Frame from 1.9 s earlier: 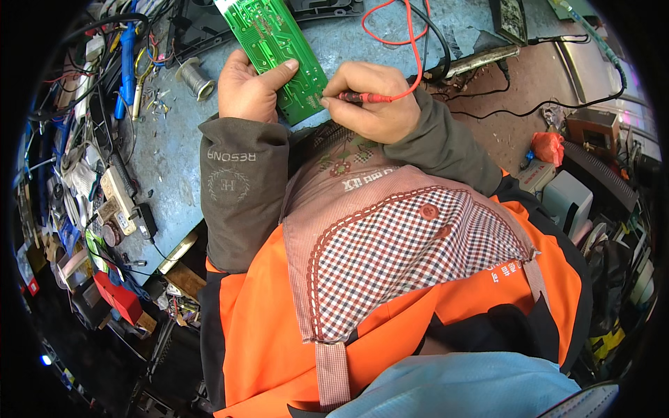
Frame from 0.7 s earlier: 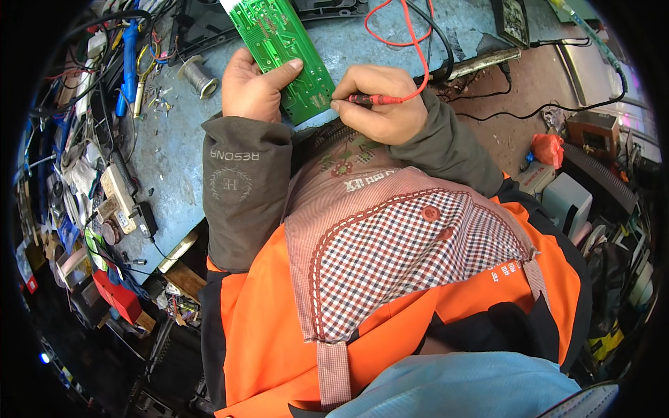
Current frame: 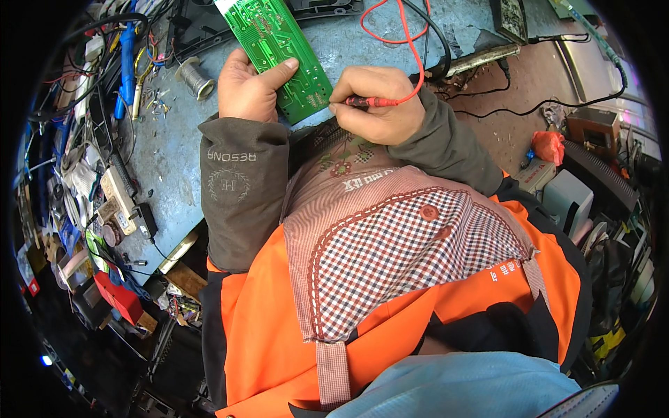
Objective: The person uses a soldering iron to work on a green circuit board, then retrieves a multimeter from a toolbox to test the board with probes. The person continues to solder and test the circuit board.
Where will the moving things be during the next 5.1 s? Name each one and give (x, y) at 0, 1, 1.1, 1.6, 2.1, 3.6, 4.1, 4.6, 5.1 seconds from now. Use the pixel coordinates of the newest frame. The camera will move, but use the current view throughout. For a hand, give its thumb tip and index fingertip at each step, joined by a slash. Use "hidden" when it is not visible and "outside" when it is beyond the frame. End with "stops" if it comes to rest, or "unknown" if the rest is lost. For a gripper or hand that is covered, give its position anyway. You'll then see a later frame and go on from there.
green circuit board: (276, 52) (264, 42) (266, 39) (269, 40) (273, 43) (269, 44) (265, 43) (265, 41) (272, 49)
red multimeter probe: (366, 102) (377, 16) (366, 9) stops
pale green toothbrush: hidden outside outside (390, 36) (365, 118) (353, 109) (454, 41) hidden hidden
left hand: (293, 60)/(280, 43) (285, 65)/(272, 43) (288, 62)/(275, 41) (288, 59)/(274, 42) (288, 59)/(276, 42) (286, 59)/(273, 42) (279, 61)/(269, 43) (283, 61)/(268, 42) (277, 49)/(267, 46)
right hand: (340, 109)/(343, 103) (363, 1)/(392, 11) outside outside (394, 127)/(368, 109) (393, 120)/(360, 107) (448, 41)/(447, 7) (388, 4)/outside (377, 9)/outside

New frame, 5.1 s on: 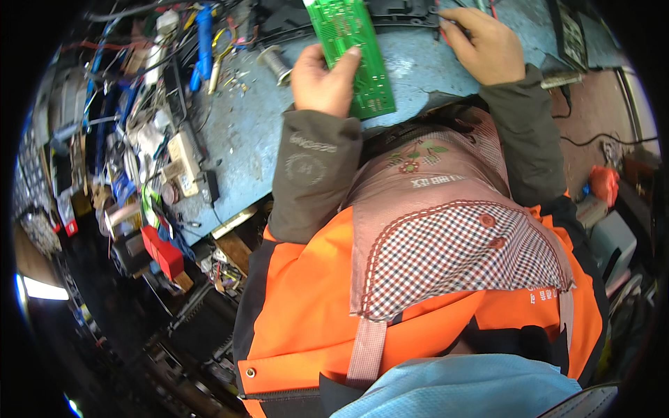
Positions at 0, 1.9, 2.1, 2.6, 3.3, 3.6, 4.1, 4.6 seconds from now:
soldering iron with clear handle and yellow collar: hidden (612, 83) (612, 91) (642, 163) (614, 96) (609, 93) (609, 93) (499, 81)
spool of solder wire: (276, 65) (288, 62) (287, 62) (286, 65) (286, 64) (285, 65) (284, 66) (301, 65)
left hand: (355, 50)/(346, 46) (244, 83)/(247, 73) (248, 80)/(249, 72) (259, 76)/(259, 70) (258, 77)/(259, 71) (257, 78)/(259, 72) (264, 78)/(264, 69) (357, 97)/(353, 90)
right hand: (448, 23)/(444, 12) (599, 66)/(604, 75) (595, 67)/(600, 72) unknown

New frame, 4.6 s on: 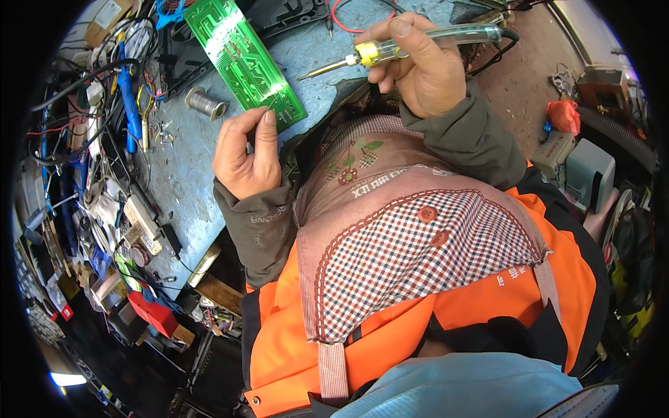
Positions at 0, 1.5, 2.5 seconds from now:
soldering iron with clear handle and yellow collar: (402, 47) (371, 71) (379, 62)
spool of solder wire: (206, 103) (200, 126) (199, 126)
left hand: (266, 115)/(261, 110) (279, 125)/(275, 122) (256, 127)/(252, 125)
right hand: (404, 27)/(379, 30) (342, 87)/(339, 71) (359, 69)/(351, 54)

